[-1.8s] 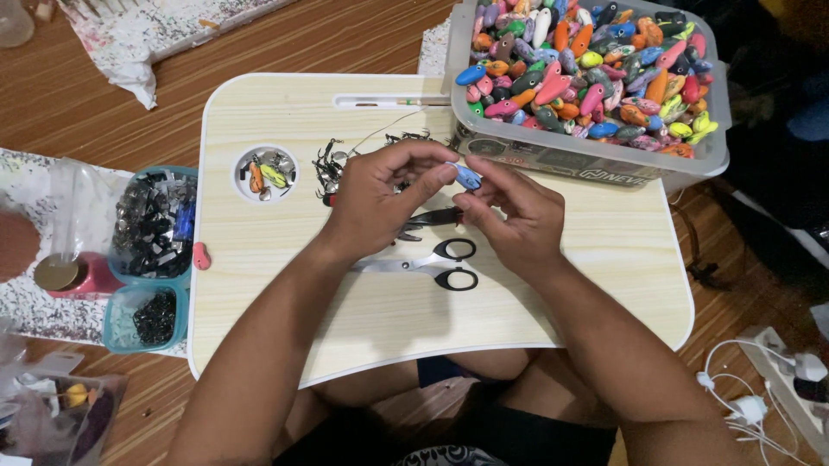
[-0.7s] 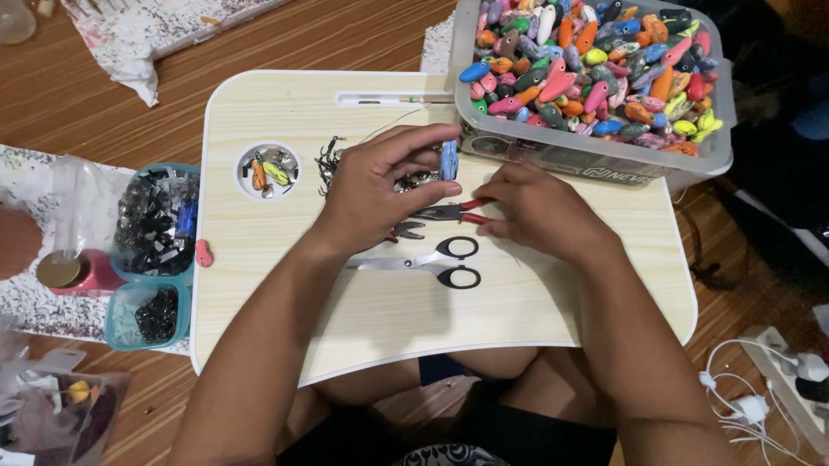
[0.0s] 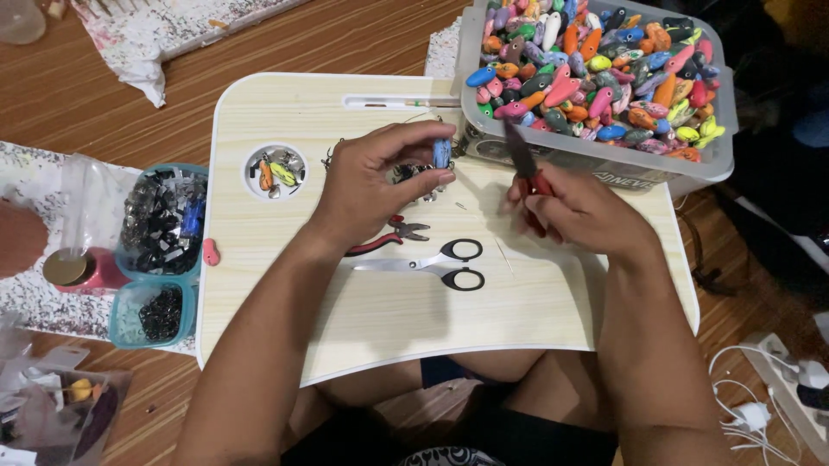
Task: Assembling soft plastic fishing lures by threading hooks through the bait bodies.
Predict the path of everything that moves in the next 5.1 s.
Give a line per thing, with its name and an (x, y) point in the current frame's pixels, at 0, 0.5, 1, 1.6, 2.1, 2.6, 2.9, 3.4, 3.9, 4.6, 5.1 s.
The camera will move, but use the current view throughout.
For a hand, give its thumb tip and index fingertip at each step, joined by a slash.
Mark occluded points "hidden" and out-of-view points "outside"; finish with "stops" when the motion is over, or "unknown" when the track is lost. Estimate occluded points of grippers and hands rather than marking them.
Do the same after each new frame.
light blue soft lure: (442, 153) (453, 163) (453, 167) (456, 169) (451, 171) (450, 166) (454, 168) (456, 169) (472, 168) (480, 172) (484, 177)
red-handled needle-nose pliers: (528, 175) (530, 183) (530, 188) (537, 190) (533, 176) (530, 184) (529, 193) (480, 207) stops
left hand: (449, 176)/(447, 126) (462, 185)/(466, 151) (459, 192)/(464, 169) (462, 193)/(464, 175) (460, 186)/(460, 172) (458, 183)/(460, 164) (463, 192)/(463, 164) (462, 191)/(463, 151) (458, 186)/(471, 127) (465, 185)/(473, 159) (476, 191)/(484, 157)
right hand: (532, 200)/(514, 200) (536, 201)/(532, 179) (538, 202)/(535, 179) (544, 204)/(550, 189) (546, 172)/(560, 159) (539, 190)/(549, 183) (529, 210)/(532, 189) (486, 227)/(487, 199) (479, 189)/(479, 150) (481, 180)/(487, 159) (493, 186)/(492, 165)

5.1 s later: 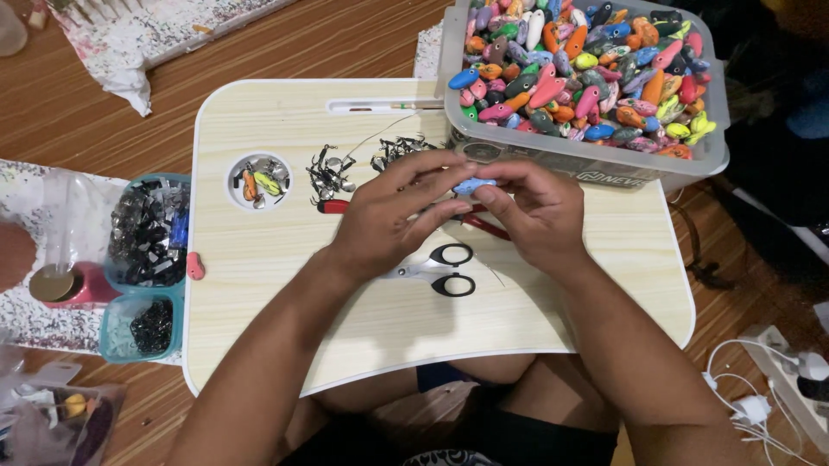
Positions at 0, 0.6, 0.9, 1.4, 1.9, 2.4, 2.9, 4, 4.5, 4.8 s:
light blue soft lure: (473, 186) (468, 188) (455, 180) (429, 161) (435, 171) (443, 180) (449, 187) (464, 203) (461, 199) (456, 196)
red-handled needle-nose pliers: (477, 220) (477, 220) (477, 220) (479, 216) (517, 195) (512, 198) (511, 203) (517, 203) stops
left hand: (465, 202)/(472, 168) (453, 195)/(471, 155) (443, 179)/(456, 145) (444, 189)/(433, 126) (446, 198)/(440, 142) (448, 208)/(450, 153) (453, 216)/(456, 166) (473, 235)/(485, 197) (467, 227)/(482, 191) (455, 220)/(475, 188)
right hand: (483, 195)/(482, 174) (485, 187)/(494, 172) (479, 190)/(482, 172) (503, 239)/(500, 214) (518, 211)/(501, 185) (507, 211)/(494, 186) (505, 215)/(488, 192) (506, 213)/(508, 197) (520, 221)/(524, 205) (512, 216)/(525, 205)

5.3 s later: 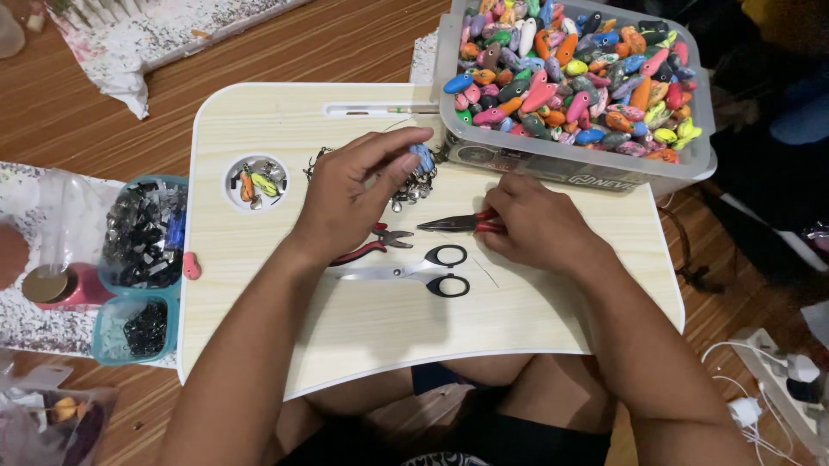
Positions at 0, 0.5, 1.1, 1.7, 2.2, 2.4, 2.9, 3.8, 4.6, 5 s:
light blue soft lure: (422, 158) (447, 176) (456, 185) (457, 190) (458, 189) (456, 190) (456, 186) (460, 190) (317, 189) (257, 189)
red-handled needle-nose pliers: (473, 223) (451, 222) stops
left hand: (412, 162)/(430, 132) (432, 173)/(450, 155) (448, 194)/(459, 171) (449, 197)/(458, 178) (448, 192)/(451, 168) (451, 197)/(452, 173) (453, 192)/(449, 170) (450, 200)/(448, 176) (269, 160)/(268, 169) (389, 203)/(388, 198)
right hand: (488, 237)/(494, 213) (470, 216)/(472, 192) (477, 192)/(476, 169) (471, 204)/(477, 179) (464, 205)/(479, 168) (451, 203)/(457, 175) (462, 199)/(468, 181) (471, 213)/(477, 180) (475, 219)/(474, 211) (462, 246)/(454, 225)

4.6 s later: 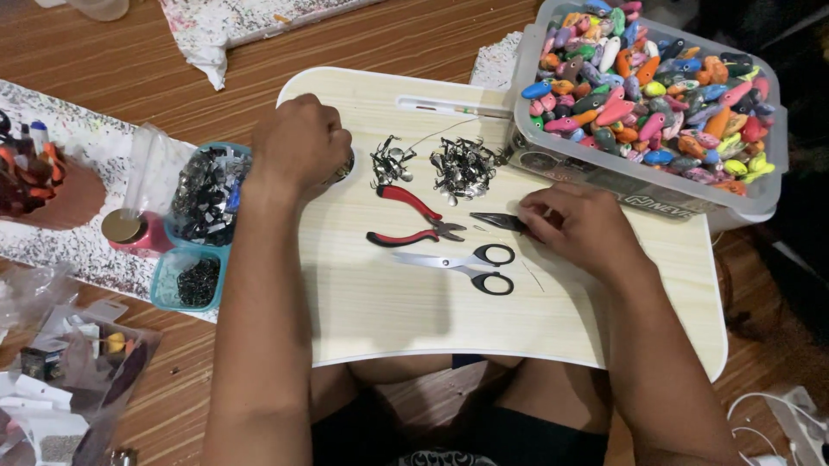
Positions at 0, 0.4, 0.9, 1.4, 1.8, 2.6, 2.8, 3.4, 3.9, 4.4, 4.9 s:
light blue soft lure: (380, 166) (322, 158) stops
short thin wire: (532, 277) (532, 277) hidden hidden hidden hidden hidden hidden hidden hidden (521, 192)
metal hook with spinner blade: hidden hidden hidden hidden hidden hidden hidden hidden hidden (453, 130) (510, 184)
left hand: (336, 134)/(333, 143) (447, 190)/(445, 185) (431, 159)/(429, 154) (462, 194)/(463, 186) (476, 181)/(472, 177) (477, 166)/(485, 160) (466, 190)/(471, 190) (357, 118)/(360, 115) (376, 143)/(369, 147) (444, 144)/(440, 139) (509, 186)/(522, 167)
right hand: (527, 217)/(527, 209) (509, 243)/(504, 221) (489, 245)/(488, 226) (479, 226)/(490, 223) (480, 235)/(484, 223) (516, 212)/(522, 203) (495, 235)/(498, 220) (482, 229)/(490, 227) (486, 214)/(497, 214) (528, 209)/(519, 206) (515, 198)/(520, 191)

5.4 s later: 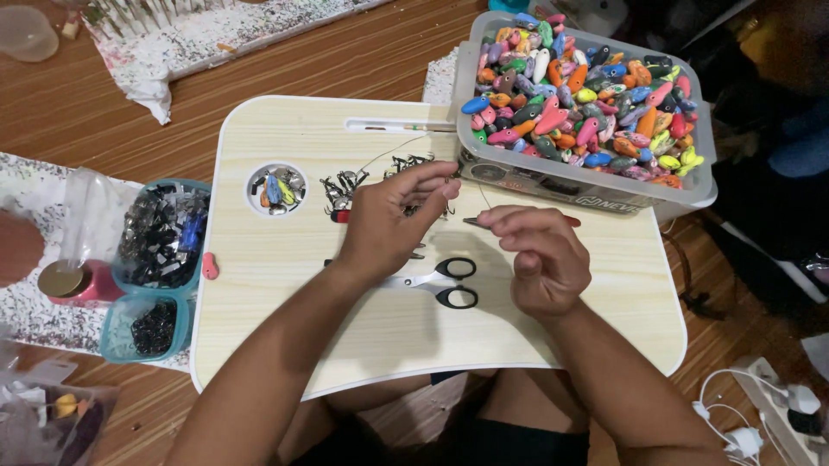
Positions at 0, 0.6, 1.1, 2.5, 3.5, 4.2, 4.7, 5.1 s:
short thin wire: (482, 197) (461, 217) (460, 218) (470, 210) hidden hidden hidden hidden
metal hook with spinner blade: (447, 207) (448, 215) (447, 216) (464, 221) (557, 201) hidden hidden hidden
left hand: (449, 193)/(453, 167) (445, 201)/(461, 180) (445, 201)/(459, 183) (460, 211)/(466, 206) (523, 123)/(537, 92) (534, 83)/(546, 60) (539, 89)/(543, 81) (546, 74)/(562, 59)
right hand: (523, 254)/(498, 239) (504, 282)/(478, 267) (501, 282)/(476, 267) (480, 216)/(482, 208) (622, 153)/(604, 156) (615, 158)/(599, 154) (611, 157)/(593, 156) (601, 162)/(587, 156)

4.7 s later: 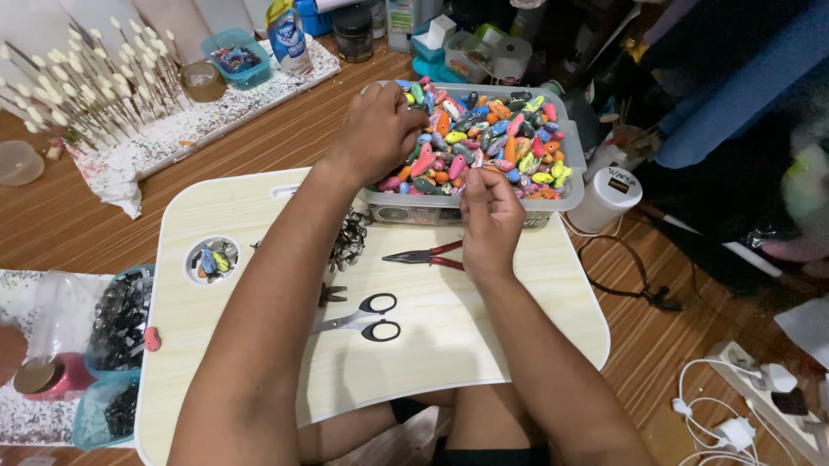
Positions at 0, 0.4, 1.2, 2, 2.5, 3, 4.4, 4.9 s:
pale purple soft lure: hidden hidden (343, 206) (335, 206) (329, 218) (337, 218) (317, 208) (318, 205)
left hand: (418, 130)/(422, 122) (405, 119)/(413, 105) (349, 228)/(336, 183) (344, 229)/(329, 182) (330, 217)/(332, 192) (316, 210)/(329, 197) (298, 200)/(308, 187) (339, 225)/(318, 184)
right hand: (474, 178)/(464, 179) (467, 183)/(459, 180) (396, 218)/(383, 210) (382, 210)/(370, 201) (373, 214)/(365, 202) (348, 236)/(348, 208) (353, 229)/(355, 211) (361, 218)/(352, 199)

